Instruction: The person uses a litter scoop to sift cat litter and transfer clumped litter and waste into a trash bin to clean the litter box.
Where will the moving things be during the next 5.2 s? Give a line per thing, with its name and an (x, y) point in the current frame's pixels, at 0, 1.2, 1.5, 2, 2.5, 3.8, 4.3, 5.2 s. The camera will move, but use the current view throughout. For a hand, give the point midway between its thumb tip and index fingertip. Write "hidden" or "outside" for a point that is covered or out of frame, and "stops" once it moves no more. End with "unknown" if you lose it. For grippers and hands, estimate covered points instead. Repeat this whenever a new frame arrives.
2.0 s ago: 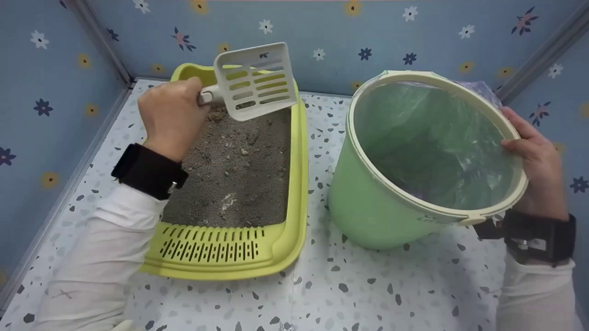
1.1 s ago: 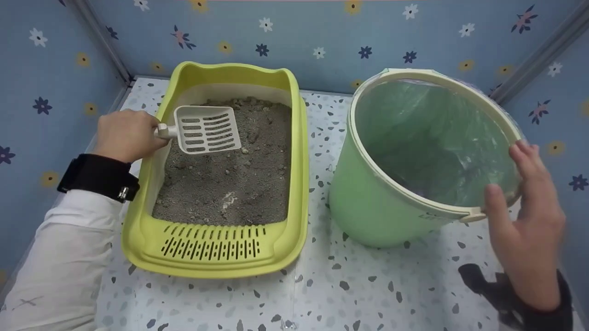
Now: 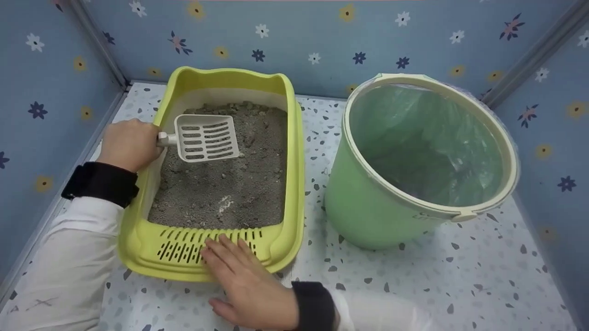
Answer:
white slotted litter scoop: (202, 139) (203, 138) (203, 140) (207, 146) (210, 151) (204, 109) (194, 112) (159, 117)
yellow-green litter box: (219, 177) (218, 176) (221, 177) (234, 180) (241, 182) (240, 181) (233, 181) (211, 176)
left hand: (146, 141) (149, 142) (151, 146) (155, 157) (160, 169) (155, 127) (143, 131) (114, 154)
right hand: (200, 272) (175, 250) (180, 249) (207, 251) (228, 256) (187, 272) (190, 270) (215, 259)

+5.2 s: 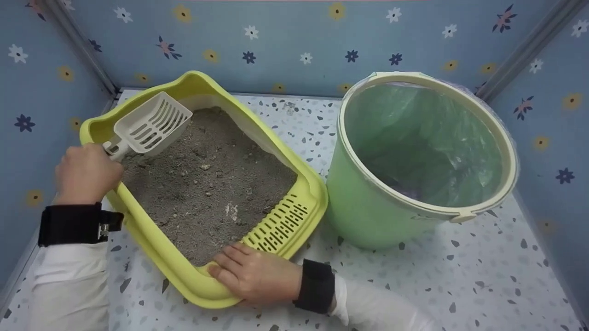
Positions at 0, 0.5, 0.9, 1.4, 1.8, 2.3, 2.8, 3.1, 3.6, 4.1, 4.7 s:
white slotted litter scoop: (149, 126) (149, 137) (152, 139) (157, 144) (162, 150) (161, 149) (159, 149) (162, 154) (174, 167) (180, 174) (181, 175)
left hand: (104, 165) (106, 181) (108, 182) (105, 171) (105, 173) (107, 178) (116, 189) (117, 198) (130, 214) (137, 223) (139, 223)
right hand: (211, 269) (240, 262) (235, 270) (213, 266) (210, 265) (218, 263) (243, 255) (256, 251) (274, 245) (284, 243) (285, 244)

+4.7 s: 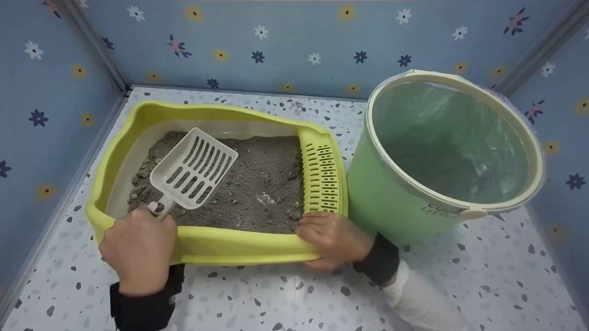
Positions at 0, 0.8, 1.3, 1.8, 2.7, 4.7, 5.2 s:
white slotted litter scoop: (190, 172) (181, 181) (162, 168) (141, 168) (153, 200) (161, 173) hidden
left hand: (148, 219) (140, 207) (126, 200) (107, 201) (122, 191) (125, 173) unknown
right hand: (292, 243) (421, 226) (547, 127) (514, 113) (503, 112) stops

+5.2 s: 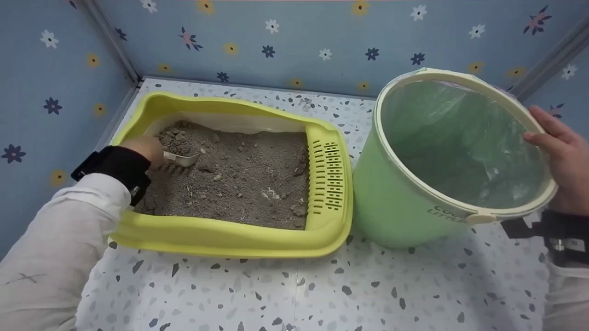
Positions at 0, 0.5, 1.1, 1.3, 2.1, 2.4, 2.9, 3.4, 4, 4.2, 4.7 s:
white slotted litter scoop: hidden hidden (193, 137) (192, 135) (220, 139) (225, 132) (231, 117) (232, 106) (227, 102) (232, 106) (238, 117)

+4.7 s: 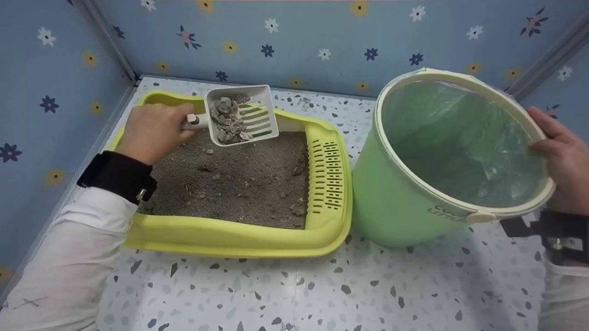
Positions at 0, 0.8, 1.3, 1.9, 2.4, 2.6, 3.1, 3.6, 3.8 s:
white slotted litter scoop: (237, 116) (250, 146) (252, 149) (256, 151) (259, 142) (261, 143) (260, 141) (287, 127) (310, 113)
left hand: (187, 121) (199, 139) (195, 150) (199, 157) (204, 139) (207, 139) (207, 139) (226, 122) (239, 109)

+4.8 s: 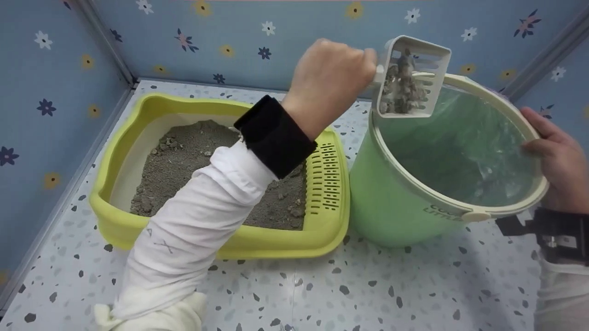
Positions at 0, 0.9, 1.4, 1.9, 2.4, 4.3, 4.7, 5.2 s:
white slotted litter scoop: hidden (441, 97) (370, 87) (256, 114) (180, 152) hidden (203, 144) (197, 138)

